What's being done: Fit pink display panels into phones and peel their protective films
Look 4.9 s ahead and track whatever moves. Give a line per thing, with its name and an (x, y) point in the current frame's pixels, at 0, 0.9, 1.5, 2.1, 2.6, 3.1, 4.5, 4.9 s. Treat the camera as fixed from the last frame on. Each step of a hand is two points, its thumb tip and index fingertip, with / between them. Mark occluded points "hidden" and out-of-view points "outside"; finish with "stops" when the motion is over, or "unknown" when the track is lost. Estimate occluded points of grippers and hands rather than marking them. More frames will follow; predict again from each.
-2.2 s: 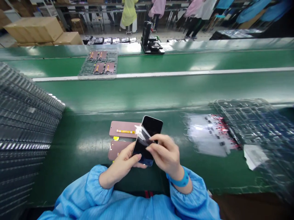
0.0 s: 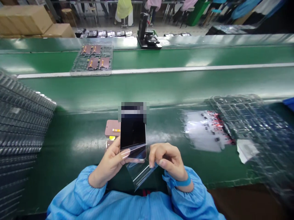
black-screen phone assembly: (134, 132) (138, 139) (134, 144) (136, 145) (136, 147) (137, 148) (142, 155) (142, 151)
clear protective film with yellow tab: (140, 166) (138, 139) (134, 144) (136, 145) (136, 147) (137, 148) (142, 155) (143, 150)
left hand: (131, 149)/(133, 135) (129, 146)/(138, 138) (122, 139)/(143, 147) (124, 141)/(143, 148) (124, 140)/(146, 151) (125, 142)/(146, 150) (127, 144)/(152, 163) (141, 167)/(150, 159)
right hand: (160, 163)/(159, 169) (148, 141)/(146, 143) (145, 144)/(145, 148) (146, 144)/(148, 150) (150, 140)/(146, 142) (151, 141)/(149, 145) (168, 133)/(164, 142) (156, 140)/(158, 147)

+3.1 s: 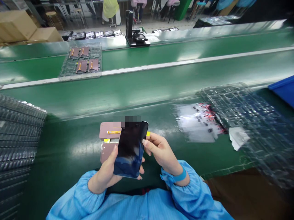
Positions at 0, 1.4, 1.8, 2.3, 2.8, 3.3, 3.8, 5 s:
black-screen phone assembly: (131, 149) (136, 156) (136, 152) (124, 144) (123, 142) (123, 143) (123, 143) (131, 150)
clear protective film with yellow tab: (131, 149) (136, 156) (136, 151) (130, 157) (130, 157) (130, 157) (130, 157) (136, 161)
left hand: (118, 145)/(140, 150) (121, 147)/(146, 163) (135, 169)/(144, 159) (128, 159)/(137, 146) (128, 160)/(135, 146) (127, 161)/(136, 146) (127, 160)/(136, 145) (133, 167)/(144, 161)
right hand: (143, 141)/(143, 145) (159, 131)/(157, 141) (148, 139)/(151, 146) (144, 147)/(146, 151) (143, 146)/(146, 151) (143, 147)/(146, 151) (143, 147)/(146, 151) (159, 155)/(157, 155)

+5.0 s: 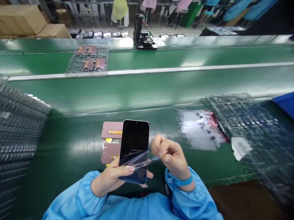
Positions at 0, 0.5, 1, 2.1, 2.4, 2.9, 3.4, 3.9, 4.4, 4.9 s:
black-screen phone assembly: (135, 151) (136, 156) (135, 162) (136, 165) (137, 166) (137, 167) (138, 164) (140, 165) (139, 163) (134, 159)
clear protective film with yellow tab: (139, 163) (138, 154) (135, 162) (136, 165) (137, 166) (137, 167) (138, 164) (140, 165) (139, 163) (132, 156)
left hand: (136, 168)/(147, 163) (134, 171)/(147, 165) (123, 148)/(150, 166) (124, 150)/(150, 172) (127, 151)/(150, 176) (127, 148)/(151, 176) (128, 149)/(151, 159) (129, 150)/(150, 156) (129, 150)/(150, 156) (122, 146)/(143, 150)
right hand: (164, 159)/(161, 159) (178, 154)/(162, 156) (154, 140)/(154, 148) (155, 142)/(159, 150) (155, 139)/(162, 151) (160, 133)/(159, 150) (147, 140)/(145, 137) (148, 139)/(145, 136) (147, 139)/(153, 149) (142, 161)/(147, 164)

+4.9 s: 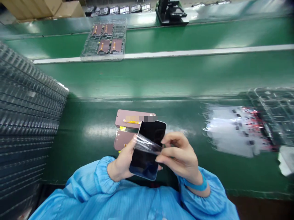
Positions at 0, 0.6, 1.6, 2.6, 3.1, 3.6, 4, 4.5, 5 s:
black-screen phone assembly: (148, 150) (143, 137) (143, 138) (142, 139) (140, 147) (140, 148) (139, 148) (141, 146) (139, 145)
clear protective film with yellow tab: (148, 147) (143, 154) (144, 158) (143, 154) (142, 161) (141, 162) (140, 161) stops
left hand: (136, 135)/(159, 143) (129, 128)/(154, 131) (130, 129)/(155, 133) (127, 130)/(127, 126) (121, 128)/(121, 137) (117, 123)/(121, 137) (117, 122)/(124, 133) (122, 125)/(125, 132) (121, 126)/(124, 132)
right hand: (160, 154)/(164, 158) (155, 160)/(163, 167) (157, 164)/(165, 170) (152, 157)/(159, 162) (152, 163)/(159, 166) (150, 164)/(158, 168) (149, 165)/(157, 169) (150, 163)/(157, 167) (149, 163)/(155, 167)

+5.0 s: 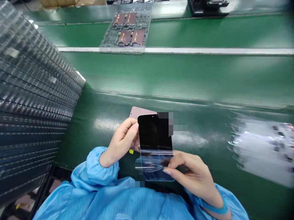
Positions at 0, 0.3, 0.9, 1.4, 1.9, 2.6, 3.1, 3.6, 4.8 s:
black-screen phone assembly: (156, 147) (156, 147) (156, 148) (156, 149) (156, 149) (156, 148) (158, 148) (154, 142) (152, 159)
clear protective film with yellow tab: (154, 161) (154, 162) (154, 162) (155, 163) (154, 163) (154, 163) (155, 165) (153, 137) hidden
left hand: (139, 123)/(140, 130) (139, 125)/(141, 130) (140, 128)/(140, 131) (138, 129)/(139, 132) (140, 131)/(140, 132) (137, 127)/(140, 129) (139, 126)/(141, 129) (143, 122)/(147, 122) (152, 132)/(177, 155)
right hand: (164, 168)/(172, 174) (164, 167)/(172, 174) (164, 168)/(173, 174) (165, 169)/(173, 175) (165, 170)/(173, 175) (167, 173)/(172, 175) (170, 176)/(173, 176) (178, 162)/(171, 137) (178, 139)/(169, 141)

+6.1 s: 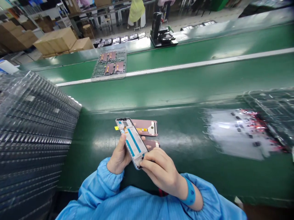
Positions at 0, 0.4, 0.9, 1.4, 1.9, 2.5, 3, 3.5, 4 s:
black-screen phone assembly: (133, 143) (133, 143) (133, 143) (136, 147) (149, 166) (148, 165) (148, 166) (146, 170) (147, 174)
clear protective film with yellow tab: hidden hidden hidden (136, 147) (149, 166) (148, 165) (148, 166) (146, 170) (147, 174)
left hand: (125, 133)/(135, 127) (128, 133)/(135, 130) (127, 131)/(136, 131) (122, 128)/(133, 125) (140, 136)/(160, 144) (139, 137)/(158, 143) (138, 137)/(153, 135) (140, 139)/(159, 140) (136, 142)/(166, 164)
right hand: (144, 164)/(140, 166) (141, 167)/(138, 167) (142, 166)/(139, 167) (152, 164)/(155, 165) (165, 139)/(163, 150) (166, 147)/(159, 148) (165, 147)/(162, 150) (166, 146)/(165, 154) (167, 149)/(172, 161)

